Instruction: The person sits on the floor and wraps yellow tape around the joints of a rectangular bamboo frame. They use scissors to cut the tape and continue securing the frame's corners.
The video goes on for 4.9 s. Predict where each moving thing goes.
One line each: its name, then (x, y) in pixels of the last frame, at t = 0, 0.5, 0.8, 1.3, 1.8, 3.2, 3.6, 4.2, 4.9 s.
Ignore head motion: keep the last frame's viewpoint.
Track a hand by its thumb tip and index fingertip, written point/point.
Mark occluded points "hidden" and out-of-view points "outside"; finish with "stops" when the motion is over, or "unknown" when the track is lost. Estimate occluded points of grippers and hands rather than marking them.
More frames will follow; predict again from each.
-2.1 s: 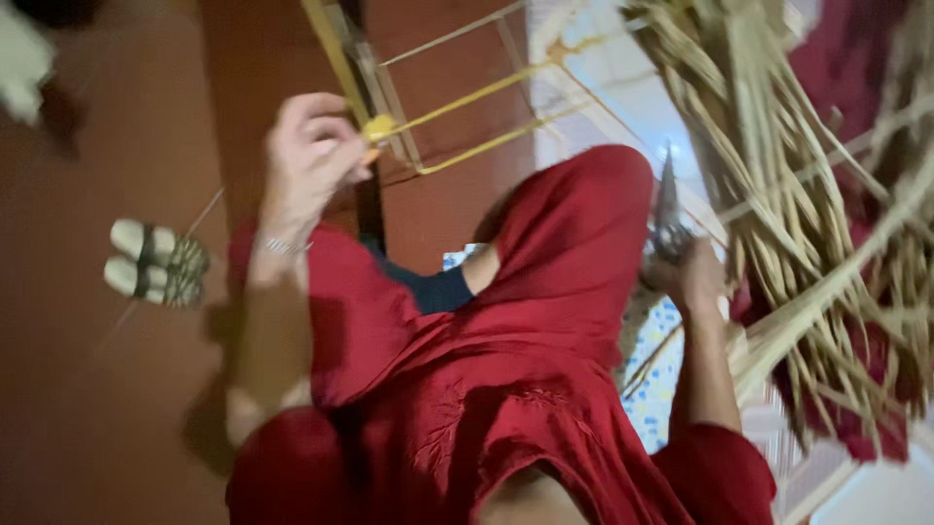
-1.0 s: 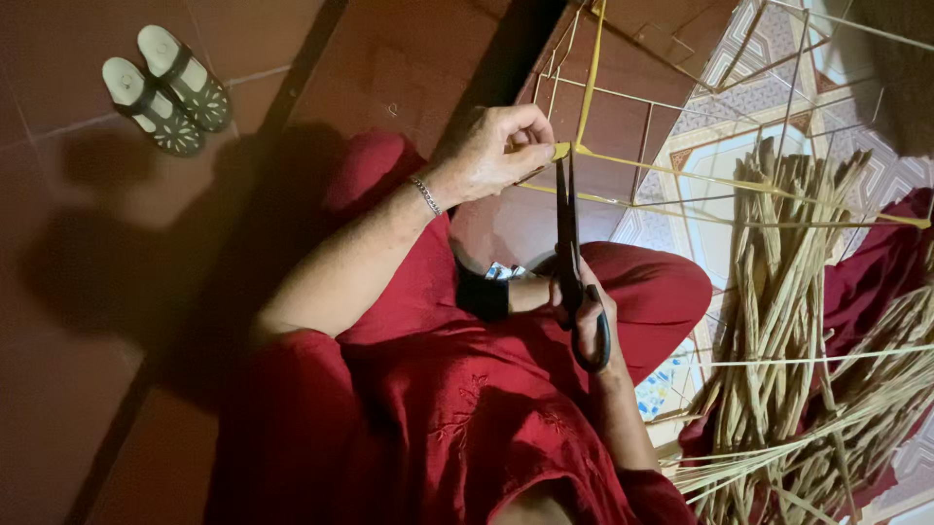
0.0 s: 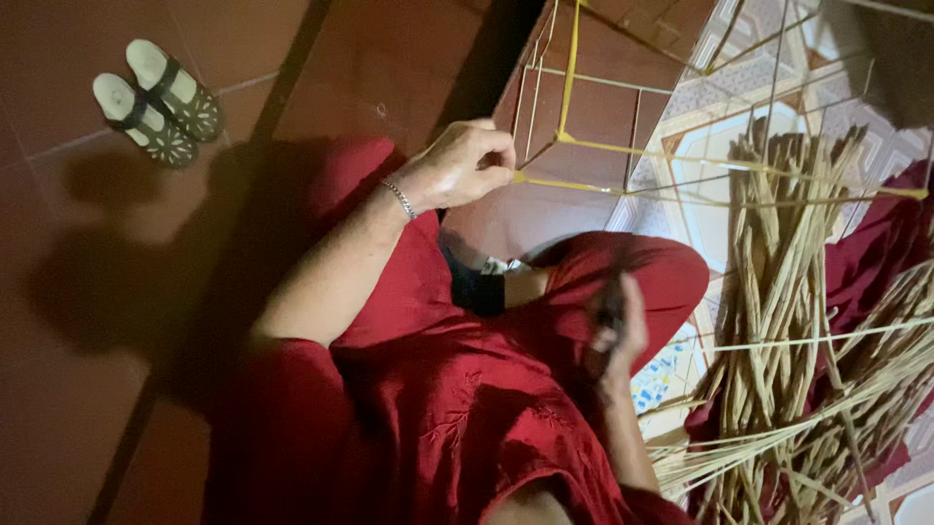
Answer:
black-handled scissors: (613, 306) (688, 363) (658, 361) (713, 396) stops
roll of yellow tape: (528, 160) (530, 163) (553, 164) (660, 174) (685, 31) (753, 207) (782, 218) (837, 192) (764, 137)
rectangular box frame with yellow taped edges: (708, 95) (695, 105) (711, 120) (739, 171) (636, 134) (898, 90) (827, 79) (830, 72) (832, 85)
left hand: (507, 174)/(502, 169) (537, 151)/(536, 152) (574, 142)/(571, 138) (768, 88)/(759, 91) outside (775, 218)/(816, 200) (771, 238)/(847, 185) (833, 218)/(896, 163) (828, 124)/(847, 94)
right hand: (634, 294)/(620, 282) (664, 377)/(703, 374) (644, 378)/(674, 372) (571, 380)/(614, 291) (688, 271)/(678, 245) (811, 215)/(826, 220) (929, 197)/(911, 219) outside outside

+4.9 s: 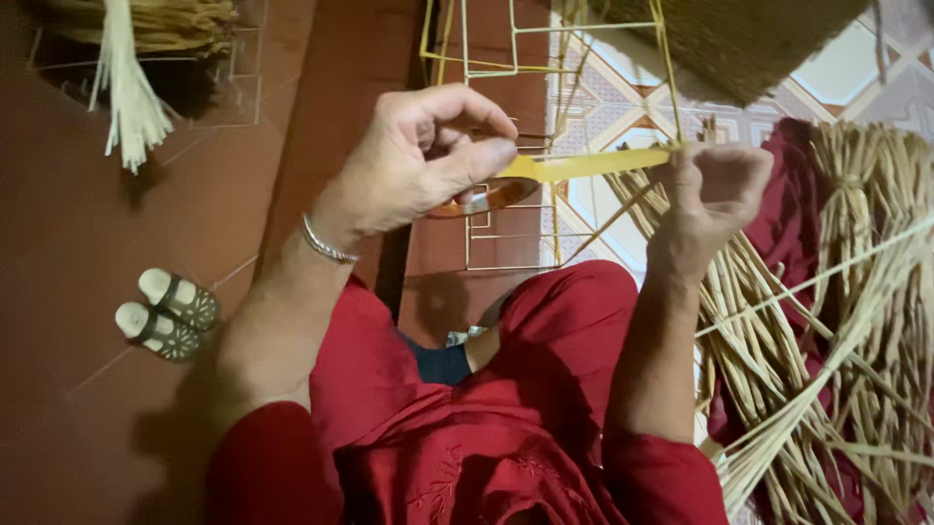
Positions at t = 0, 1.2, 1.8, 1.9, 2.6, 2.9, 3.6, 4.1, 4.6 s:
roll of yellow tape: (482, 187) (468, 160) (474, 175) (475, 178) (483, 197) (485, 202) (490, 214) (481, 259) (481, 205)
rectangular box frame with yellow taped edges: (566, 124) (560, 119) (546, 107) (540, 108) (532, 116) (536, 112) (546, 110) (466, 122) (461, 108)
left hand: (508, 165)/(513, 143) (486, 163)/(463, 157) (504, 183)/(492, 174) (515, 187)/(498, 182) (524, 197)/(503, 189) (526, 197)/(505, 196) (490, 247)/(473, 216) (489, 324)/(479, 293) (519, 242)/(489, 233)
right hand: (681, 151)/(707, 158) (653, 149)/(659, 145) (679, 113)/(697, 95) (669, 121)/(705, 88) (679, 111)/(649, 114) (691, 112)/(658, 120) (576, 161)/(548, 173) (590, 163)/(563, 197) (581, 158)/(558, 158)

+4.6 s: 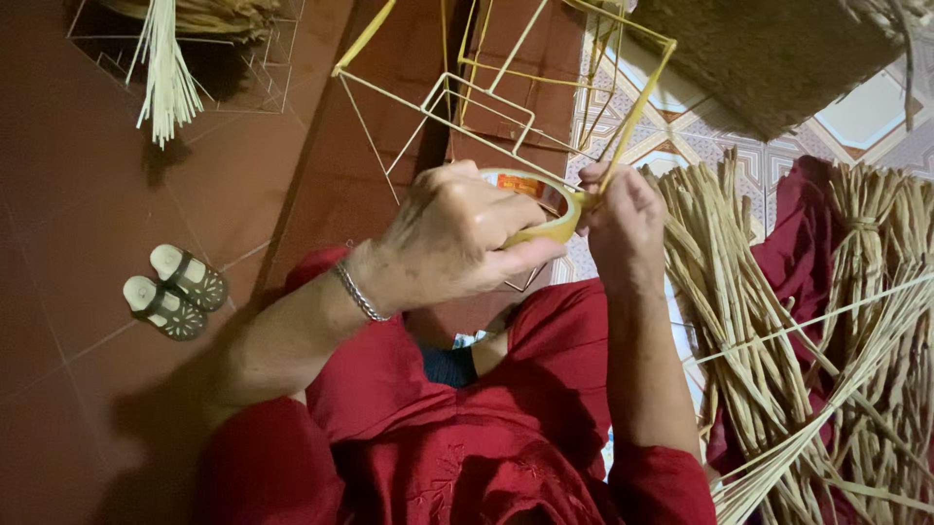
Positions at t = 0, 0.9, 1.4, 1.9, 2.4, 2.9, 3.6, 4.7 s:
roll of yellow tape: (522, 209) (457, 157) (389, 139) (395, 121) (428, 152) (434, 163) hidden hidden
rectangular box frame with yellow taped edges: (504, 117) (568, 148) (573, 126) (574, 128) (575, 137) (579, 138) (582, 128) (573, 121)
left hand: (557, 248)/(527, 236) (449, 152)/(447, 152) (411, 131)/(389, 132) (424, 128)/(391, 115) (453, 149)/(434, 140) (475, 179)/(440, 161) (452, 151)/(444, 161) (456, 158)/(458, 105)
right hand: (615, 176)/(592, 174) (708, 181)/(678, 173) (721, 176)/(690, 175) (726, 180)/(694, 183) (727, 164)/(737, 167) (582, 159)/(601, 164) (717, 132)/(721, 154) (620, 156)/(639, 155)

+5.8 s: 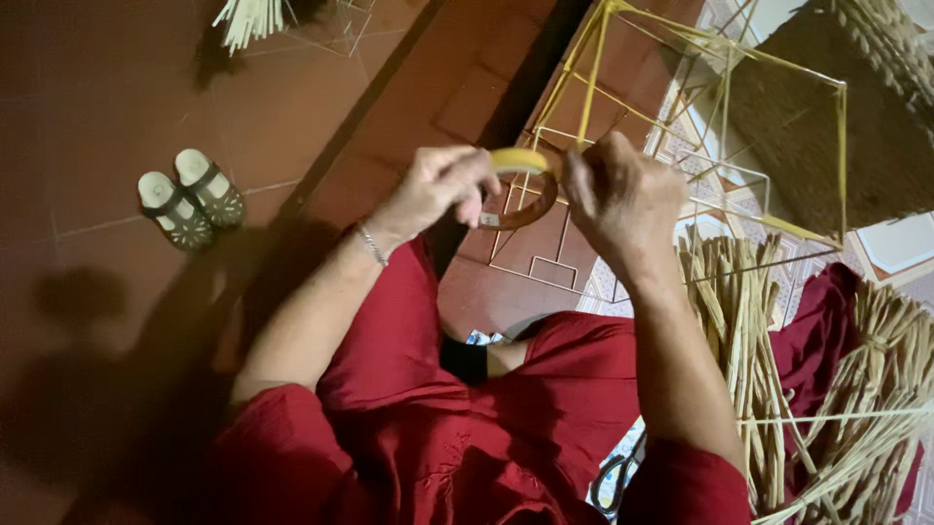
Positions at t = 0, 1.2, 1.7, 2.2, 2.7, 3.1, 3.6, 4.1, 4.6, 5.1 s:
roll of yellow tape: (512, 190) (676, 243) (667, 270) (567, 239) (516, 243) (440, 215) (439, 195) hidden hidden hidden
rectangular box frame with yellow taped edges: (679, 153) (595, 186) (587, 182) (568, 195) (592, 215) (613, 216) (620, 207) (582, 200) (572, 204) (569, 205)
left hand: (483, 164)/(493, 188) (656, 228)/(658, 240) (655, 255)/(655, 262) (567, 221)/(554, 232) (510, 228)/(503, 237) (457, 207)/(438, 208) (466, 203)/(439, 186) (418, 218)/(421, 206) (399, 222)/(397, 211) (402, 221)/(398, 212)
right hand: (564, 147)/(595, 171) (790, 256)/(789, 272) (753, 280)/(740, 287) (736, 285)/(723, 288) (753, 308)/(741, 315) (766, 309)/(752, 324) (768, 303)/(754, 313) (736, 300)/(724, 296) (728, 312)/(720, 306) (723, 309)/(715, 302)

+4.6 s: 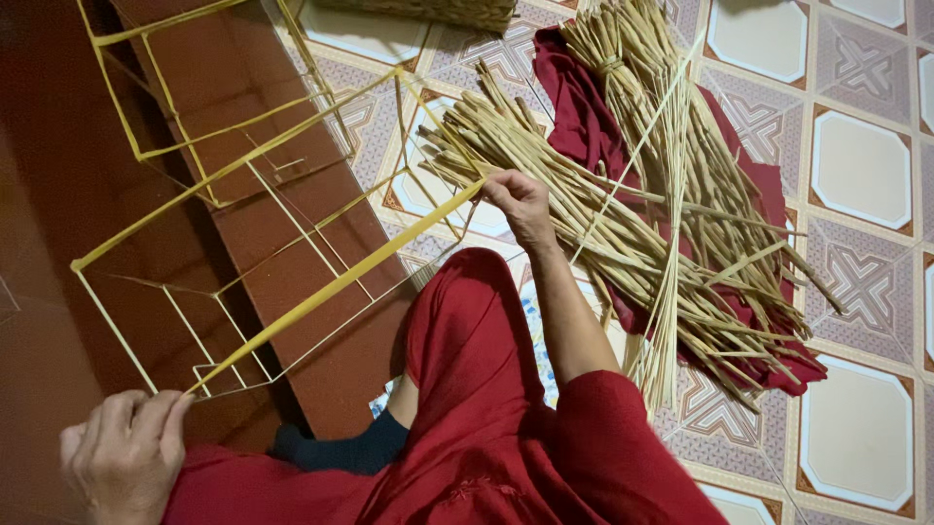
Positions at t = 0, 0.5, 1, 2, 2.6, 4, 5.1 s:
black-handled scissors: (546, 341) (546, 341) (546, 341) (551, 331) (550, 304) (504, 195) (492, 195)
rectangular box frame with yellow taped edges: (292, 241) (287, 246) (301, 237) (313, 234) (308, 232) (307, 232) (293, 231)
left hand: (183, 406)/(168, 403) (180, 407)/(168, 405) (208, 399)/(197, 402) (304, 389)/(293, 406) (304, 387)/(295, 391) (303, 387)/(293, 399) (300, 386)/(290, 401)
right hand: (490, 184)/(483, 184) (483, 188)/(475, 186) (493, 172)/(481, 169) (560, 355)/(575, 338) (566, 311)/(563, 302) (487, 205)/(507, 179) (492, 215)/(510, 191)

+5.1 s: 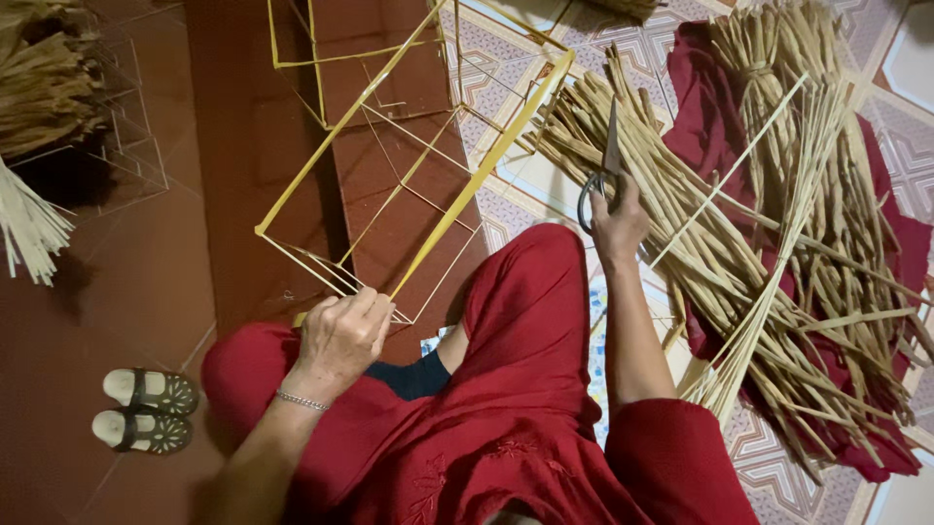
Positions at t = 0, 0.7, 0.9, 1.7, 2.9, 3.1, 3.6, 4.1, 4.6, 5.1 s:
black-handled scissors: (609, 171) (595, 219) stops
roll of yellow tape: (306, 319) (298, 336) (301, 339) hidden hidden hidden (367, 348) (373, 341) stops
rectangular box frame with yellow taped edges: (413, 163) (429, 183) (427, 181) (433, 181) (436, 178) (440, 176) (443, 170) (446, 176) (433, 176) (436, 180)
left hand: (387, 308)/(377, 317) (381, 329)/(372, 341) (381, 330)/(371, 343) (374, 329)/(368, 329) (374, 328)/(368, 328) (371, 330)/(373, 316) (380, 323)/(376, 322) (387, 316)/(376, 322) stops
right hand: (594, 196)/(620, 175) (617, 110)/(619, 99) (606, 95)/(601, 91) (627, 113)/(616, 110) (595, 155)/(577, 140) (618, 129)/(603, 126) (628, 98)/(605, 75) (514, 199)/(500, 190) (475, 227)/(467, 223) (424, 302)/(398, 287)

